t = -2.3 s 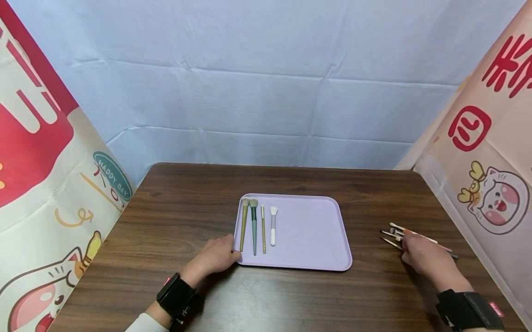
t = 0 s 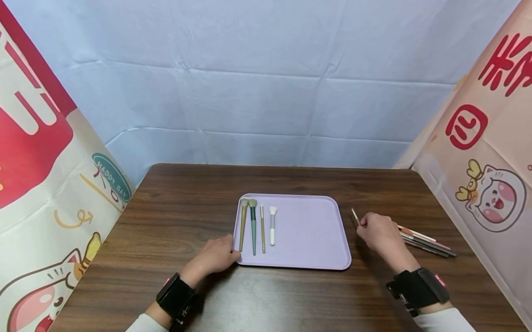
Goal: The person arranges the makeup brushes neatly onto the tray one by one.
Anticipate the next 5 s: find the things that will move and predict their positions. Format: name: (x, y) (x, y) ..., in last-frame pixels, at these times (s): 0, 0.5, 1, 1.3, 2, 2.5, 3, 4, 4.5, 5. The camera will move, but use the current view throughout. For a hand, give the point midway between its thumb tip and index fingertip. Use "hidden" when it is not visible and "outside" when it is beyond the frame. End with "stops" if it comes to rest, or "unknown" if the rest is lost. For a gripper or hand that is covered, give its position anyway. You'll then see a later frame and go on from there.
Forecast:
thin gold makeup brush: (362, 228) (341, 224) (323, 225) (313, 224) (295, 224) (289, 226) (286, 227) stops
right hand: (368, 229) (348, 225) (332, 224) (320, 222) (303, 223) (297, 224) (293, 225) (293, 224) (296, 224) (308, 220)

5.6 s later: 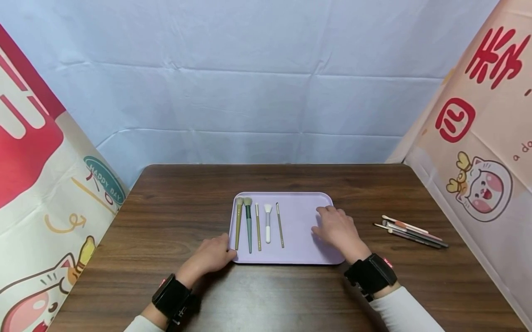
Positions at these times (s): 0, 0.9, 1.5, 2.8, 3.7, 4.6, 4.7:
right hand: (322, 219) (351, 225) (370, 229) (402, 237) (424, 243) stops

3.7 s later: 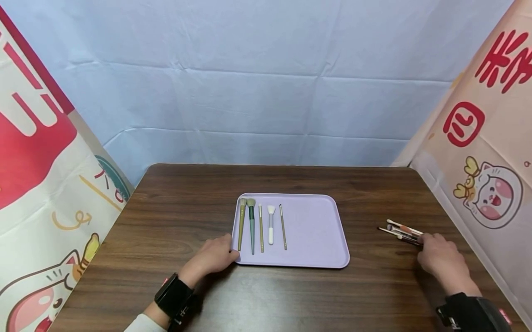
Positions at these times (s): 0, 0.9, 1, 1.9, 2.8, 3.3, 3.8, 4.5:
black makeup brush: (417, 243) (418, 247) (418, 246) (409, 242) (387, 236) (377, 232) (365, 229) (343, 227)
right hand: (429, 248) (430, 250) (430, 250) (419, 244) (396, 235) (384, 232) (370, 230) (347, 225)

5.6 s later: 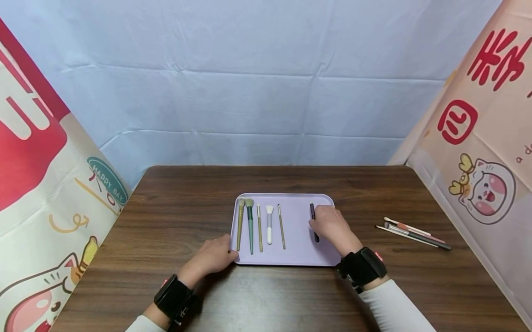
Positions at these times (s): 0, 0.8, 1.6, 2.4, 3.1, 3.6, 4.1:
black makeup brush: (314, 222) (302, 223) (295, 225) stops
right hand: (321, 223) (309, 224) (301, 227) (298, 227) (298, 227) (299, 225) (307, 216)

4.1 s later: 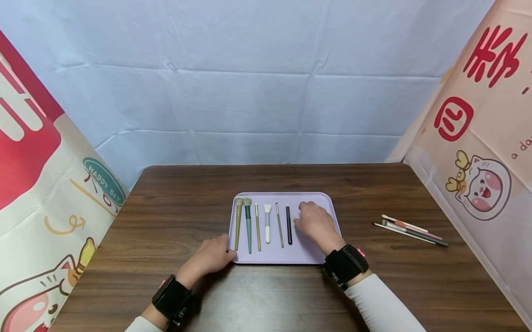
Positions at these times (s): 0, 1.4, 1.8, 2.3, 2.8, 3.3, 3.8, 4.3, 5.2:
long thin white makeup brush: (405, 233) (405, 233) (405, 233) (405, 233) (405, 233) (405, 233) (403, 233) (402, 239) (395, 239)
right hand: (305, 215) (342, 218) (356, 223) (376, 228) (391, 233) (400, 232) (405, 234) (408, 237) (399, 237)

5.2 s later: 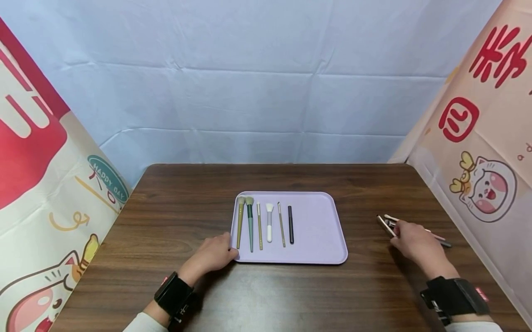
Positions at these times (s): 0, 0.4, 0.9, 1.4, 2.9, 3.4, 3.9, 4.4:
long thin white makeup brush: (397, 240) (390, 240) (379, 235) (367, 231) (329, 222) (321, 222) (312, 223) (304, 222)
right hand: (402, 238) (395, 239) (386, 236) (376, 233) (337, 223) (329, 222) (320, 222) (313, 223)

